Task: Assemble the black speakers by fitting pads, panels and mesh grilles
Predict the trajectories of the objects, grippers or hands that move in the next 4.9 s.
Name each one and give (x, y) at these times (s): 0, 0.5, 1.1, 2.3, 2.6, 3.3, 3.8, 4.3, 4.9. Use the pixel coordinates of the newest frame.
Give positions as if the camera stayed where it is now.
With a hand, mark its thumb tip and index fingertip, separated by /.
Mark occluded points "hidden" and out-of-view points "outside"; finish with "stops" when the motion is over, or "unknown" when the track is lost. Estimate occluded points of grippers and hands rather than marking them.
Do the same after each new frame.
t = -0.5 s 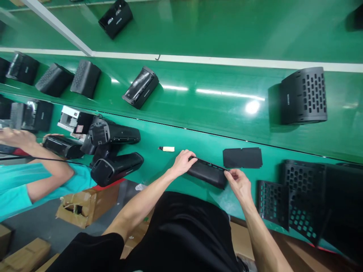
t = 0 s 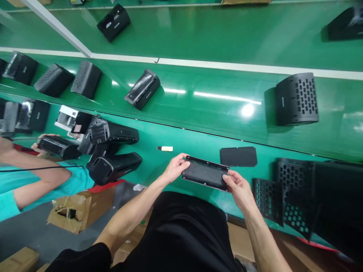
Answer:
curved black perforated grille panel: (205, 173) (207, 174) (207, 174) (207, 174) (208, 174) (206, 168) (187, 151) (169, 149) (170, 146)
thin black mesh pad: (205, 173) (207, 174) (207, 174) (207, 174) (208, 174) (206, 168) (187, 151) (169, 149) (170, 146)
black speaker body: (143, 89) (143, 89) (143, 89) (143, 89) (143, 89) (143, 89) (143, 89) (143, 89) (160, 97)
left hand: (192, 163)/(191, 158) (193, 165)/(193, 159) (192, 164)/(194, 159) (191, 171)/(194, 158) (191, 170)/(194, 158) (186, 160)/(190, 151) (180, 168)/(191, 148) (161, 161)/(170, 144) (158, 154)/(175, 134)
right hand: (223, 174)/(225, 173) (225, 173)/(227, 175) (225, 172)/(227, 176) (225, 171)/(227, 175) (226, 172)/(227, 175) (229, 166)/(227, 167) (207, 147)/(210, 148) (181, 109)/(180, 100) (193, 109)/(198, 92)

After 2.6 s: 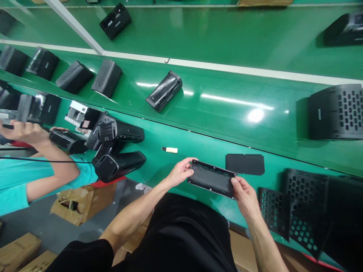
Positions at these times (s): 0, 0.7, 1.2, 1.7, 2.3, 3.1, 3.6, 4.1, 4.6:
curved black perforated grille panel: (212, 179) (211, 173) (193, 154) (175, 150) (176, 147) (187, 151) (196, 159) (206, 169) (207, 174)
thin black mesh pad: (212, 179) (211, 173) (193, 154) (175, 150) (176, 147) (188, 149) hidden hidden hidden
black speaker body: (164, 91) (164, 91) (164, 91) (164, 91) (192, 101) (181, 149) (176, 167) (182, 169) (172, 161)
left hand: (195, 174)/(199, 161) (191, 163)/(195, 154) (186, 172)/(197, 151) (166, 163)/(176, 146) (163, 155)/(182, 136) (182, 153)/(192, 135) (195, 158)/(203, 135) (198, 155)/(207, 136) (191, 145)/(198, 131)
right hand: (232, 178)/(232, 181) (235, 173)/(232, 173) (214, 152)/(216, 153) (188, 111)/(188, 102) (201, 111)/(207, 94) (208, 147)/(220, 108) (209, 159)/(219, 120) (208, 161)/(219, 124) (207, 171)/(243, 142)

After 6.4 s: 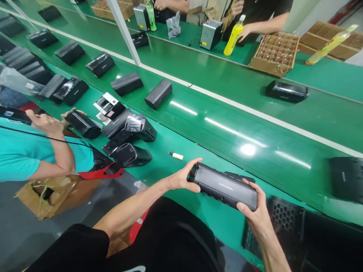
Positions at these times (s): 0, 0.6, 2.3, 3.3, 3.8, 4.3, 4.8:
black speaker body: (223, 187) (215, 192) (305, 147) stops
curved black perforated grille panel: (251, 238) (251, 238) hidden (205, 191) (208, 195) stops
thin black mesh pad: (241, 178) (241, 178) (241, 178) (241, 178) (241, 181) (291, 204) (266, 202)
left hand: (198, 184)/(201, 160) (195, 186)/(197, 162) (254, 196)/(262, 197) (208, 171)/(207, 170) (226, 179)/(225, 168) (224, 178)/(225, 164) (237, 178)/(234, 175)
right hand: (239, 203)/(250, 183) (227, 209)/(241, 189) unknown

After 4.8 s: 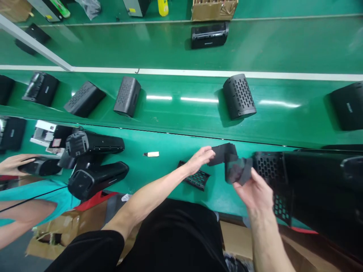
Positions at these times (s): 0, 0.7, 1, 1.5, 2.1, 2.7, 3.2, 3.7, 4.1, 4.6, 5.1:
thin black mesh pad: (238, 169) (200, 175) (190, 182) (192, 180) (194, 176) (192, 177) (190, 179) stops
left hand: (213, 152)/(213, 150) (206, 180)/(207, 168) (197, 171)/(199, 169) (190, 170)/(190, 168) (184, 168)/(183, 163) (184, 166)/(180, 163) (179, 165)/(178, 163) (180, 167)/(178, 163) (181, 170)/(178, 163) (180, 173)/(178, 164) (180, 177)/(178, 164)
right hand: (251, 168)/(245, 163) (209, 179)/(206, 176) (214, 179)/(214, 168) (207, 179)/(210, 177) (206, 177)/(213, 178) (209, 171)/(212, 172) (211, 175)/(212, 170) (211, 174)/(213, 173) (212, 174)/(213, 172) stops

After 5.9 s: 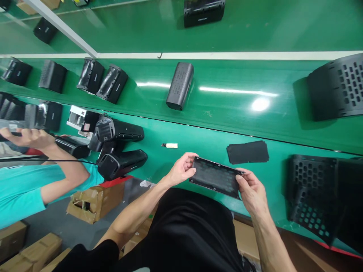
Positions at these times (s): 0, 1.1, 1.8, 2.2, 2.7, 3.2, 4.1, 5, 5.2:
curved black perforated grille panel: (216, 178) (217, 177) (216, 176) (215, 177) (215, 177) (215, 177) (217, 175) (181, 144) (177, 147)
thin black mesh pad: (216, 178) (217, 177) (216, 176) (215, 177) (215, 177) (215, 177) (217, 175) (181, 144) (177, 147)
left hand: (199, 172)/(198, 157) (204, 169)/(199, 160) (204, 173)/(200, 160) (197, 174)/(202, 158) (198, 175)/(202, 158) (197, 176)/(203, 158) (195, 172)/(203, 155) (172, 155)/(185, 125) (165, 156)/(179, 127)
right hand: (236, 173)/(236, 170) (238, 173)/(239, 171) (235, 171)/(235, 169) (237, 175)/(236, 168) (237, 176)/(236, 168) (238, 173)/(236, 168) (238, 171)/(238, 171) (219, 98)/(232, 93) (200, 97)/(223, 81)

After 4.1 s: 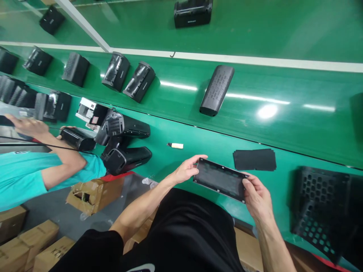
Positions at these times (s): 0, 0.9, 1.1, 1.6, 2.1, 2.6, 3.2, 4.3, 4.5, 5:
curved black perforated grille panel: (221, 180) (189, 145) (185, 148) (199, 149) (199, 164) (205, 175) hidden (220, 174) (215, 146) hidden
thin black mesh pad: (221, 180) (189, 145) (185, 148) (199, 149) (199, 164) hidden hidden hidden hidden hidden
black speaker body: (217, 91) (217, 91) (214, 91) (253, 147) (214, 201) (182, 194) (193, 182) (213, 177) (199, 168) (224, 185)
left hand: (199, 174)/(208, 158) (180, 155)/(193, 126) (172, 156)/(187, 128) (181, 148)/(210, 136) (185, 162)/(212, 150) (205, 165)/(220, 153) (210, 162)/(226, 150) (204, 155)/(198, 134) (203, 149)/(211, 143) (187, 155)/(203, 153)
right hand: (243, 178)/(243, 177) (229, 102)/(243, 98) (210, 99)/(234, 85) (287, 158)/(278, 142) (265, 185)/(266, 151) (223, 179)/(244, 145) (227, 173)/(245, 145) (235, 182)/(256, 163) (216, 195)/(229, 169) (254, 191)/(261, 160)

